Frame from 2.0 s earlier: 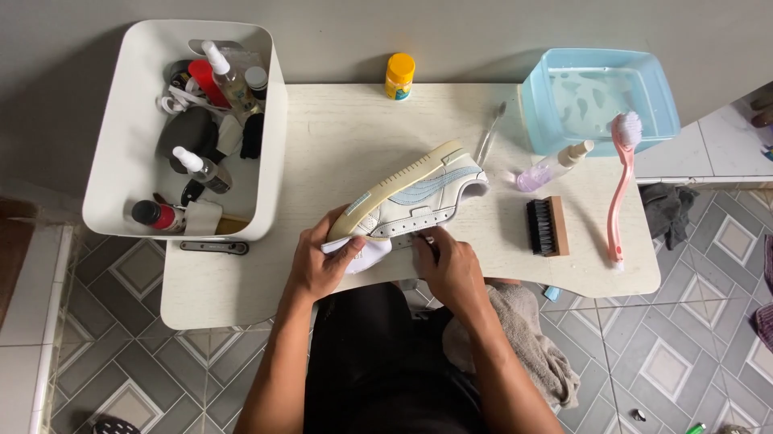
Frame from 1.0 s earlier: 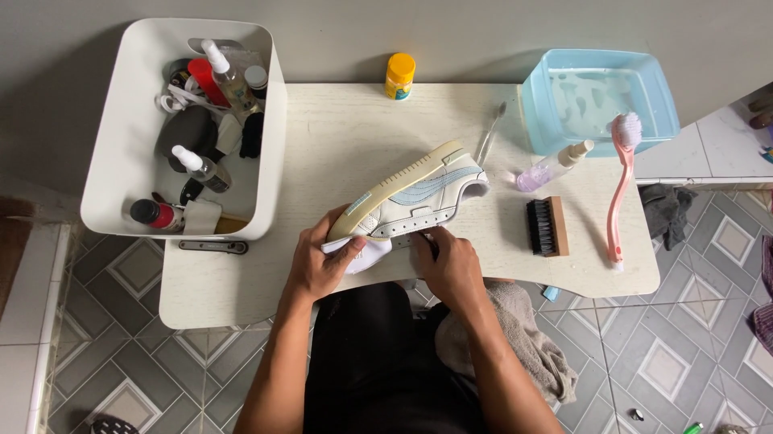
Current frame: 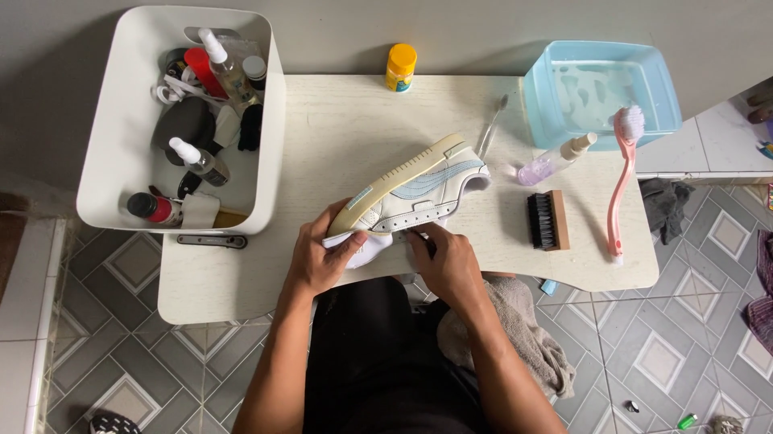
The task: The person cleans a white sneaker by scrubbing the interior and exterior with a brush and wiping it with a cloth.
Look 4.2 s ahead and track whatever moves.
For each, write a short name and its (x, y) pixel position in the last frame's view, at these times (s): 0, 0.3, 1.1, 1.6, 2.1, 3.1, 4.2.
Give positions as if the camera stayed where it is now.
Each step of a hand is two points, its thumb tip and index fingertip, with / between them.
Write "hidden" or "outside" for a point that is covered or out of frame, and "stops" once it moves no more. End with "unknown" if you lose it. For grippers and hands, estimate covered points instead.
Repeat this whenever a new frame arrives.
black thread snips: (429, 244) (428, 242) (427, 245) (438, 239) (460, 239) (493, 217) (493, 217)
wooden brush with black bristles: (548, 221) (548, 221) (548, 221) (548, 221) (548, 221) (548, 221) (443, 228)
left hand: (366, 234)/(360, 204) (367, 235)/(359, 205) (366, 234)/(359, 204) (359, 228)/(356, 203) (344, 219)/(353, 200) (342, 220)/(345, 197) (357, 228)/(350, 198)
right hand: (410, 236)/(410, 234) (412, 235)/(413, 232) (413, 242)/(412, 237) (435, 239)/(433, 234) (459, 242)/(455, 237) (493, 247)/(509, 223) (426, 239)/(435, 221)

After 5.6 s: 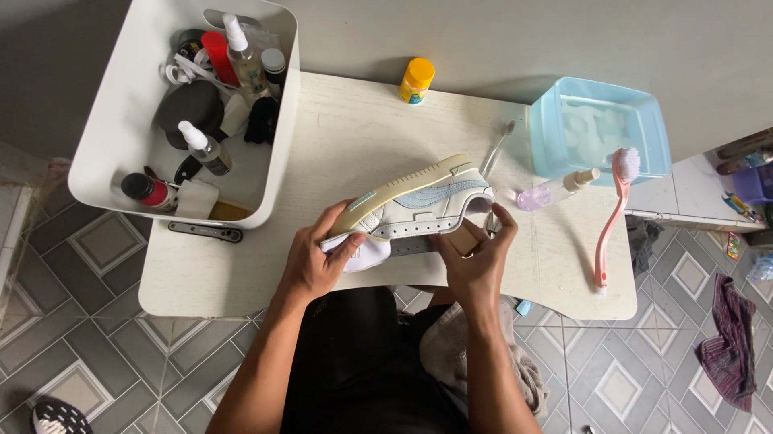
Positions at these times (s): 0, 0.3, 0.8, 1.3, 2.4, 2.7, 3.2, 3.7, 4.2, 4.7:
white sneaker with blue stripe: (413, 211) (415, 216) (419, 221) (412, 227) (420, 202) (424, 200) (432, 198) (425, 195) (395, 219) (415, 210)
wooden brush with black bristles: (463, 240) (455, 247) (443, 254) (435, 286) (277, 219) (231, 199) (253, 181) stops
white-headed brush with black handle: (230, 124) (230, 124) (230, 124) (230, 124) (230, 124) (230, 124) (230, 124) (230, 124) (266, 60) (524, 270)
left hand: (363, 234)/(357, 202) (365, 237)/(359, 206) (366, 237)/(360, 206) (352, 238)/(352, 204) (356, 229)/(351, 236) (343, 233)/(342, 242) (359, 233)/(353, 208) (359, 232)/(353, 227) (360, 234)/(353, 200) (361, 231)/(352, 202)
right hand: (438, 237)/(496, 208) (425, 246)/(481, 208) (410, 256)/(449, 244) (431, 293)/(457, 277) (247, 174)/(235, 173) (223, 187)/(243, 207) (243, 117)/(229, 120) (249, 116)/(245, 101) (287, 80)/(281, 16) (545, 269)/(491, 236)

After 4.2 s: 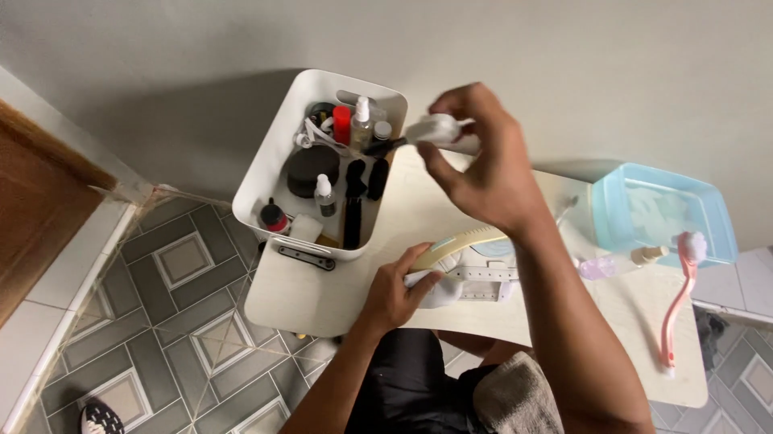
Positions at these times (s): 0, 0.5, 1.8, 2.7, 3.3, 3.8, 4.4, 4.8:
white sneaker with blue stripe: (473, 265) (489, 260) (492, 257) (494, 246) stops
white-headed brush with black handle: (417, 134) (601, 320) (505, 298) (490, 308) (480, 297) (513, 291) (483, 292) (489, 289)
right hand: (425, 148)/(435, 107) (628, 319)/(571, 288) (505, 290)/(500, 289) (501, 323)/(490, 304) (485, 307)/(475, 286) (505, 285)/(501, 281) (483, 292)/(477, 278) (483, 288)/(482, 277)

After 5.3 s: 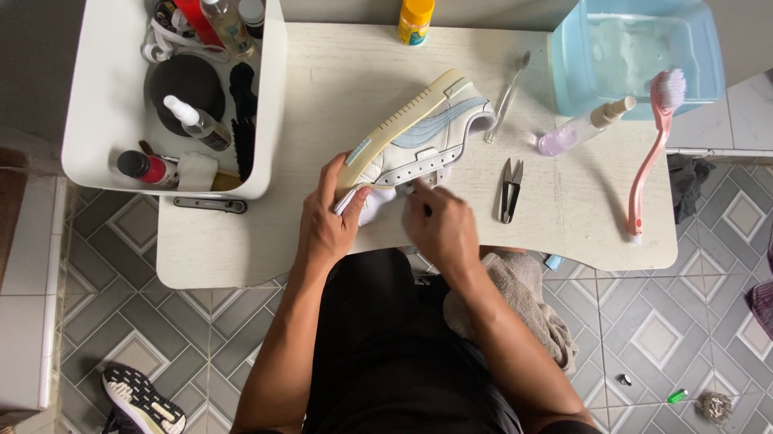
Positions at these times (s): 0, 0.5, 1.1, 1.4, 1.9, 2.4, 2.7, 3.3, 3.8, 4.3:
white sneaker with blue stripe: (417, 140) (418, 144) (418, 144) (416, 145) (416, 144) (416, 145) (415, 143) (414, 143) (418, 141) (419, 173)
white-headed brush with black handle: (423, 199) (452, 185) (453, 185) (455, 187) (439, 194) (417, 204) (433, 200) (442, 227) (472, 265) (504, 189)
left hand: (368, 187)/(348, 156) (366, 188)/(350, 156) (367, 186)/(349, 156) (367, 187)/(350, 157) (368, 189)/(350, 158) (368, 188)/(350, 157) (367, 188)/(349, 158) (368, 190)/(350, 159) (366, 187)/(351, 157) (358, 209)/(349, 182)
right hand: (409, 200)/(403, 188) (444, 182)/(441, 176) (446, 182)/(441, 172) (444, 185)/(444, 169) (429, 195)/(427, 182) (419, 219)/(406, 194) (431, 212)/(417, 190) (461, 231)/(433, 226) (492, 268)/(457, 273) (479, 206)/(478, 190)

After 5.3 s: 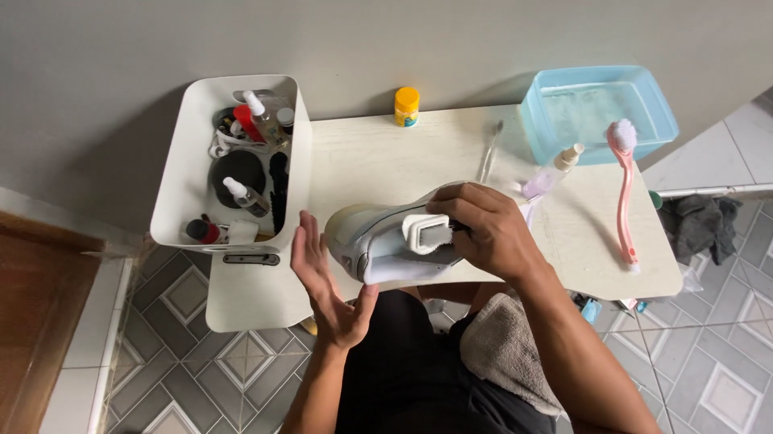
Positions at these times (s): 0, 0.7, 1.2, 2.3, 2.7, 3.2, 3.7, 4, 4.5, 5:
white sneaker with blue stripe: (393, 241) (417, 221) (425, 225) (432, 225) (432, 225) (431, 225) (428, 223) stops
white-headed brush with black handle: (435, 230) (423, 253) (482, 276) (436, 263) (442, 238) (449, 234) (433, 252) (434, 251) (424, 251) (499, 237)
left hand: (377, 281)/(299, 226) (402, 269)/(398, 226) (434, 247)/(440, 186) (430, 244)/(446, 193) (428, 245)/(444, 193) (427, 247)/(445, 194) (424, 242)/(441, 190) (426, 242)/(443, 190) (421, 242)/(442, 189) (418, 237)/(438, 184)
right hand: (455, 220)/(428, 213) (436, 234)/(422, 221) (489, 290)/(497, 265) (452, 252)/(438, 248) (453, 241)/(446, 247) (457, 245)/(455, 253) (446, 250)/(431, 246) (447, 248)/(436, 246) (445, 255)/(430, 251) (515, 250)/(510, 229)

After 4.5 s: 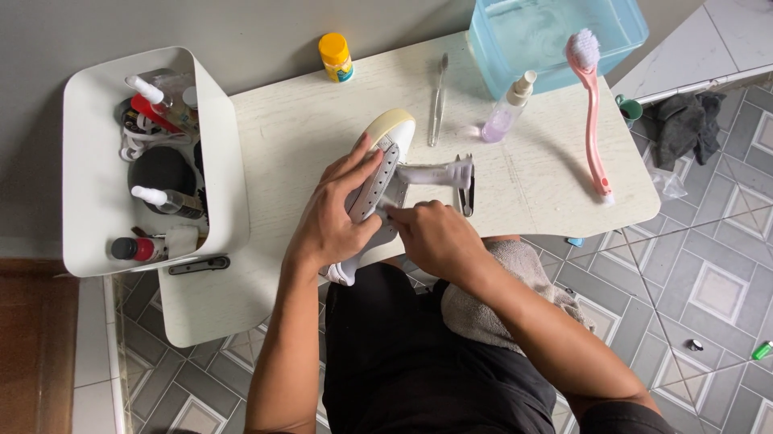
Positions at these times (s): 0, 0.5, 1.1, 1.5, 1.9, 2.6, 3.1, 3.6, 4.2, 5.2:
white sneaker with blue stripe: (376, 193) (371, 193) (371, 195) (355, 210) (350, 226) (316, 247) (345, 231) (317, 215) (348, 213) (345, 199)
black thread snips: (465, 189) (465, 189) (465, 189) (465, 189) (465, 189) (465, 189) (465, 189) (465, 189) (456, 187) (445, 173)
white-headed brush with black handle: (389, 217) (463, 189) (427, 167) (446, 187) (423, 206) (204, 164) stops
left hand: (369, 218)/(382, 153) (365, 214)/(377, 149) (403, 139)/(374, 117) (366, 143)/(347, 128) (349, 158)/(344, 151) (202, 217)/(193, 156) (346, 160)/(351, 149) (312, 142)/(341, 129) (337, 152)/(351, 139) (322, 136)/(344, 125)
right hand: (401, 226)/(386, 223) (473, 208)/(466, 184) (437, 184)/(430, 165) (462, 197)/(445, 188) (426, 220)/(409, 201) (198, 205)/(177, 171) (411, 236)/(419, 195) (348, 247)/(351, 189) (442, 215)/(458, 181) (445, 173)/(464, 159)

